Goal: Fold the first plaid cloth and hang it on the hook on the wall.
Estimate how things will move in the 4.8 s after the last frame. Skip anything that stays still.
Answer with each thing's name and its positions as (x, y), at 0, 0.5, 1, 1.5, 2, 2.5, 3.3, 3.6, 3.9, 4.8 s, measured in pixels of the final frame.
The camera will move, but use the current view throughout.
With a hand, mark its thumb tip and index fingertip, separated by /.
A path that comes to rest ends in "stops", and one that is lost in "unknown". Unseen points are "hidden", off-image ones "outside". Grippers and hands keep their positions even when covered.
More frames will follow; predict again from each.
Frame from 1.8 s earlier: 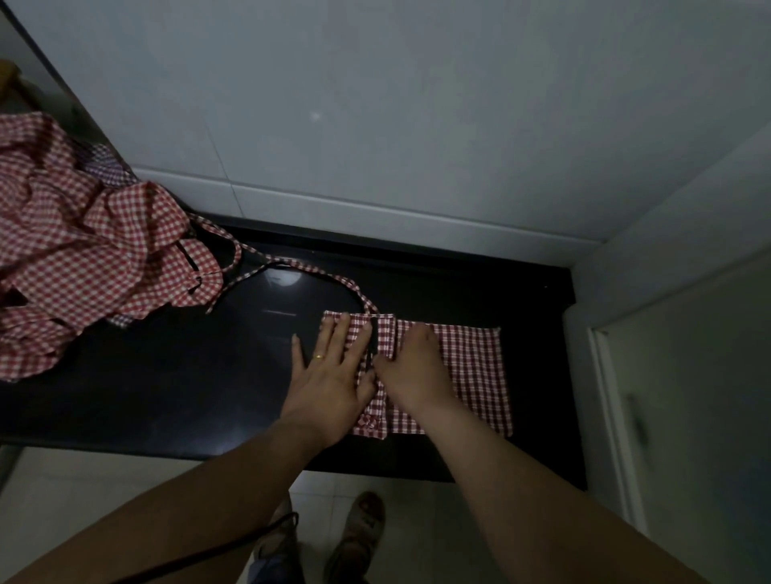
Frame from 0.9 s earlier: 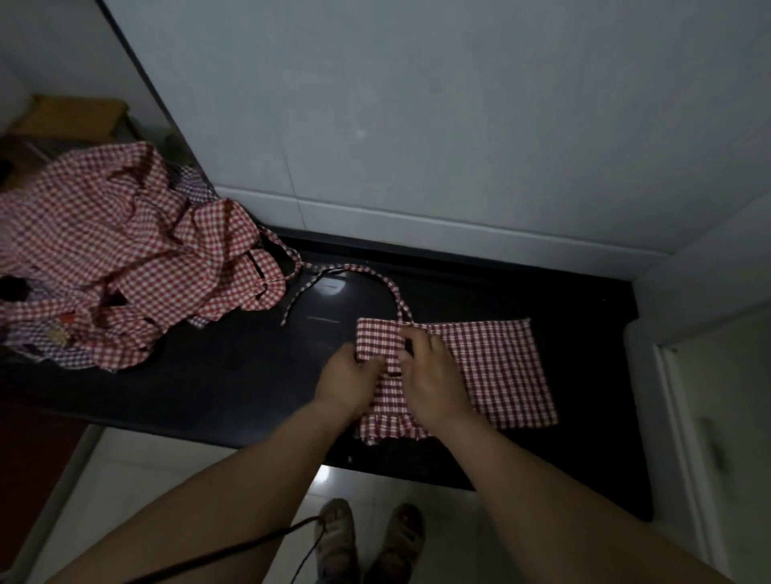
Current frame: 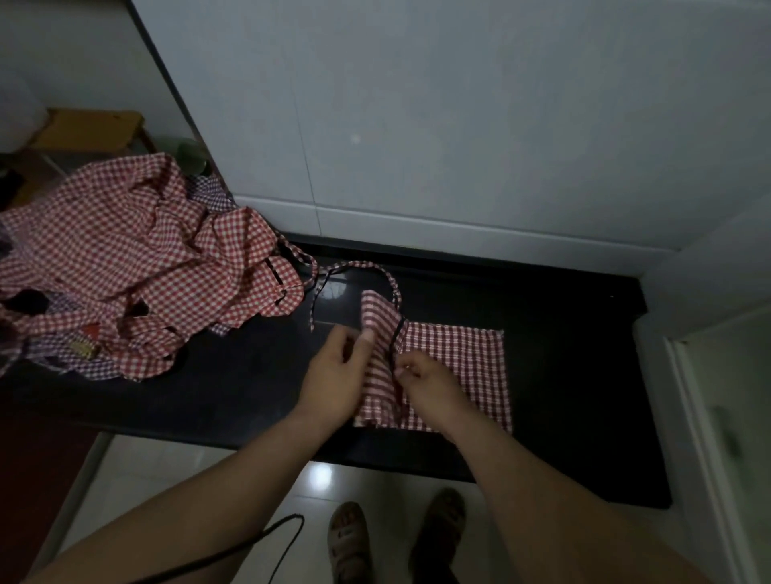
red plaid apron with ties: (431, 371) (454, 377) (459, 380) (436, 380) (431, 377) (435, 374) (444, 379) (434, 378) (433, 377) (439, 375)
left hand: (367, 332)/(367, 347) (443, 392)/(434, 356) (437, 367)/(409, 368) (416, 355)/(393, 353) (413, 353)/(393, 347) (417, 352)/(387, 332) (438, 364)/(414, 323) (404, 300)/(401, 315) (423, 296)/(414, 303) (460, 214)/(461, 213)
right hand: (400, 368)/(389, 369) (448, 347)/(438, 358) (449, 354)/(464, 363) (441, 370)/(460, 392) (459, 384)/(478, 375) (475, 372)/(481, 375) (489, 356)/(495, 355) (407, 390)/(412, 352) (407, 390)/(411, 354) (410, 380)/(413, 356)

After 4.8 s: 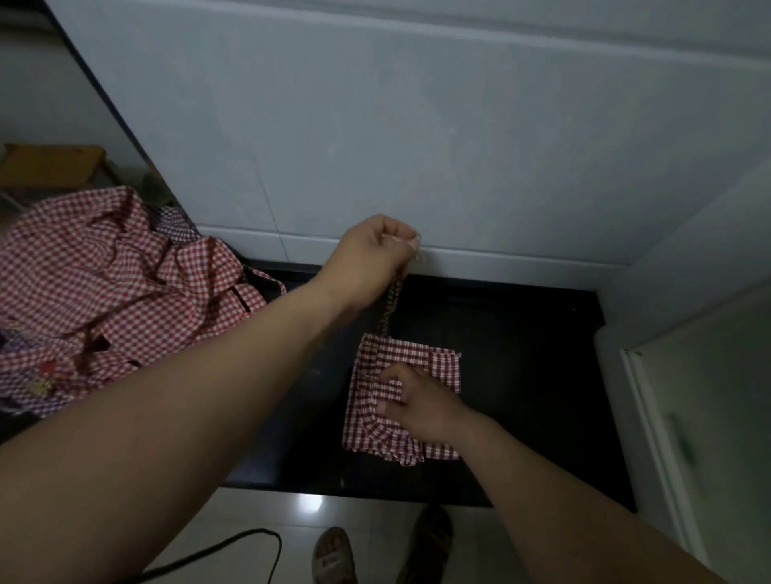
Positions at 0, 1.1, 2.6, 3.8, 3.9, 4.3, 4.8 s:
red plaid apron with ties: (401, 399) (412, 416) (412, 378) (405, 416) (404, 420) (405, 422) (404, 430)
left hand: (412, 242)/(413, 241) (397, 371)/(386, 363) (404, 333)/(390, 323) (407, 395)/(412, 378) (394, 411)/(410, 379) (411, 468)/(408, 385) (412, 385)/(414, 391)
right hand: (377, 404)/(380, 378) (384, 333)/(393, 337) (462, 392)/(443, 397) (462, 388)/(443, 397) (462, 390)/(441, 399) (494, 373)/(467, 393) (427, 397)/(430, 395)

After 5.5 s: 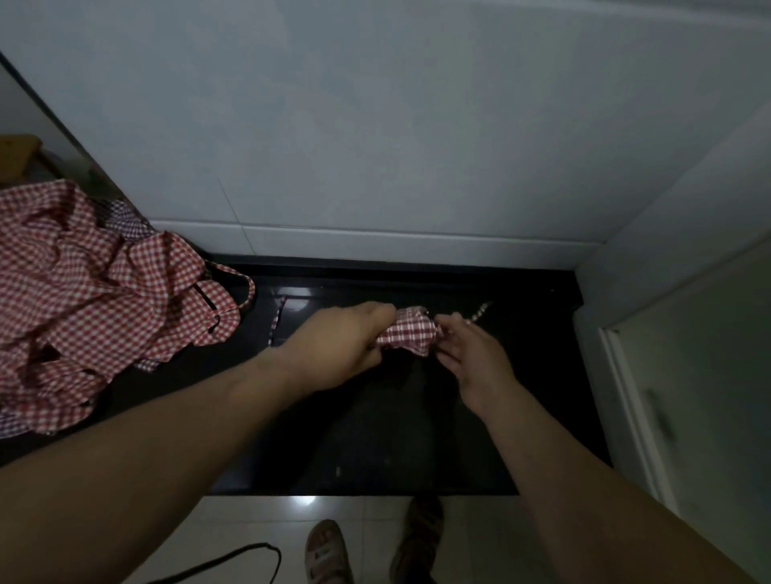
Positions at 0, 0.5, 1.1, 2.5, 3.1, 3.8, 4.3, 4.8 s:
red plaid apron with ties: (393, 330) (377, 388) (370, 390) (352, 412) (350, 411) (345, 413) (346, 410) (352, 403)
left hand: (381, 353)/(388, 335) (399, 413)/(400, 381) (274, 396)/(267, 405) (364, 344)/(374, 338) (355, 387)/(349, 393) (355, 386)/(351, 379) (338, 363)/(323, 381) (313, 351)/(306, 370)
right hand: (452, 316)/(433, 318) (426, 344)/(413, 358) (385, 367)/(378, 377) (367, 363)/(360, 377) (361, 369)/(355, 370) (361, 391)/(350, 385) (373, 378)/(363, 381) (409, 385)/(408, 392)

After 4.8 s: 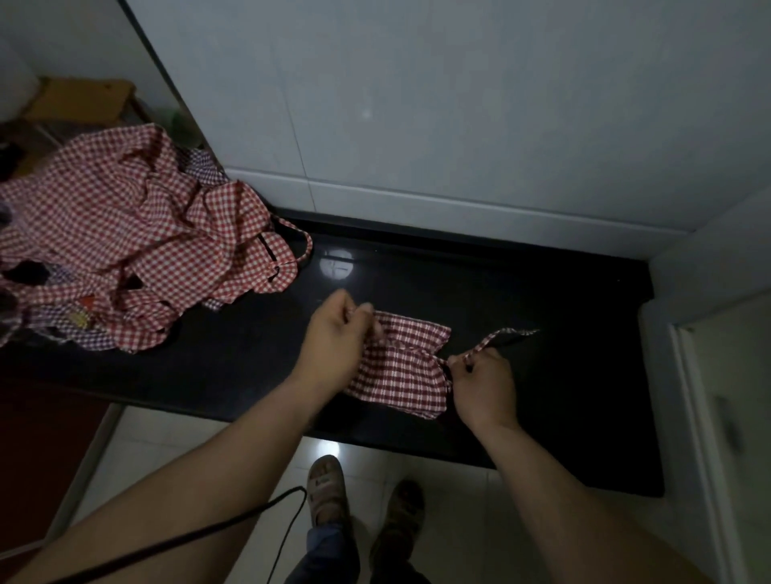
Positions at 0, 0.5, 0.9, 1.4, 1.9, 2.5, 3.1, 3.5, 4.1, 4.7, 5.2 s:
red plaid apron with ties: (398, 364) (395, 380) (394, 382) (406, 360) (395, 369) (398, 365) (391, 369) (390, 375) (385, 368) (388, 369) (393, 370)
left hand: (367, 308)/(360, 325) (407, 366)/(390, 379) (397, 335)/(390, 373) (411, 364)/(409, 350) (407, 306)/(412, 301) (403, 339)/(395, 335) (407, 335)/(390, 336) (407, 326)/(400, 322) (381, 329)/(378, 334) (377, 318)/(365, 307) (359, 326)/(363, 346)
right hand: (453, 356)/(451, 363) (408, 352)/(409, 364) (410, 361)/(400, 355) (409, 328)/(407, 331) (401, 339)/(391, 345) (405, 333)/(400, 329) (407, 332)/(402, 328) (407, 327)/(399, 329) (408, 365)/(401, 362) (412, 383)/(403, 368) (407, 336)/(429, 339)

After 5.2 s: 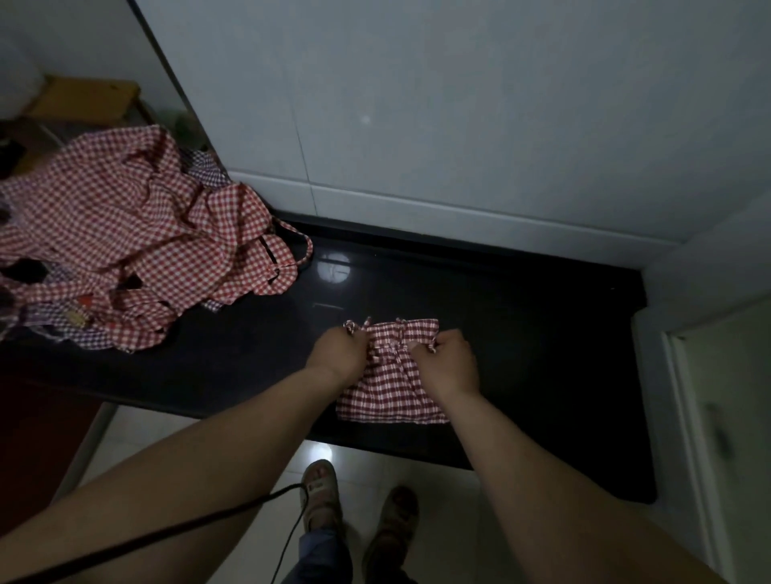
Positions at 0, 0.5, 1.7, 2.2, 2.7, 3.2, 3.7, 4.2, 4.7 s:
red plaid apron with ties: (392, 373) (401, 363) (400, 374) (404, 375) (414, 271) (429, 16) outside outside outside
left hand: (359, 329)/(361, 349) (376, 344)/(381, 324) (397, 328)/(397, 324) (408, 327)/(411, 318) (440, 185)/(428, 182) unknown
right hand: (405, 340)/(427, 343) (430, 331)/(437, 331) (406, 332)/(411, 350) (410, 330)/(410, 335) (435, 201)/(442, 193) unknown

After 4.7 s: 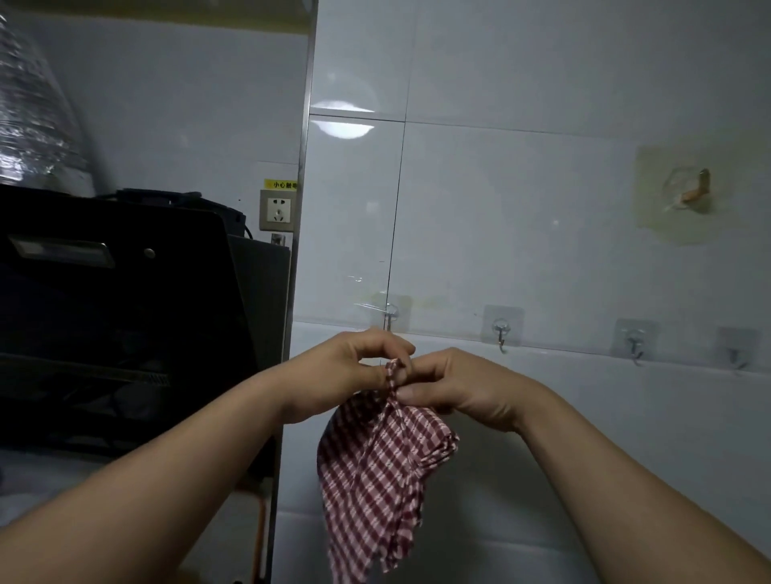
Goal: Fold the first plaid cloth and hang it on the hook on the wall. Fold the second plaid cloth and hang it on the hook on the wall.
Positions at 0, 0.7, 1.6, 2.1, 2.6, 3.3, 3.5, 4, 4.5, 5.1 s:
red plaid apron with ties: (378, 473) (380, 418) (383, 427) (380, 430) (353, 403) (389, 406) stops
left hand: (390, 378)/(410, 373) (384, 353)/(387, 359) (368, 380)/(356, 371) (363, 395)/(341, 352) (341, 431)/(346, 378) outside outside outside outside outside
right hand: (399, 395)/(383, 393) (392, 352)/(397, 368) (407, 336)/(411, 358) (394, 396)/(404, 382) (375, 421)/(370, 403) outside outside outside outside outside

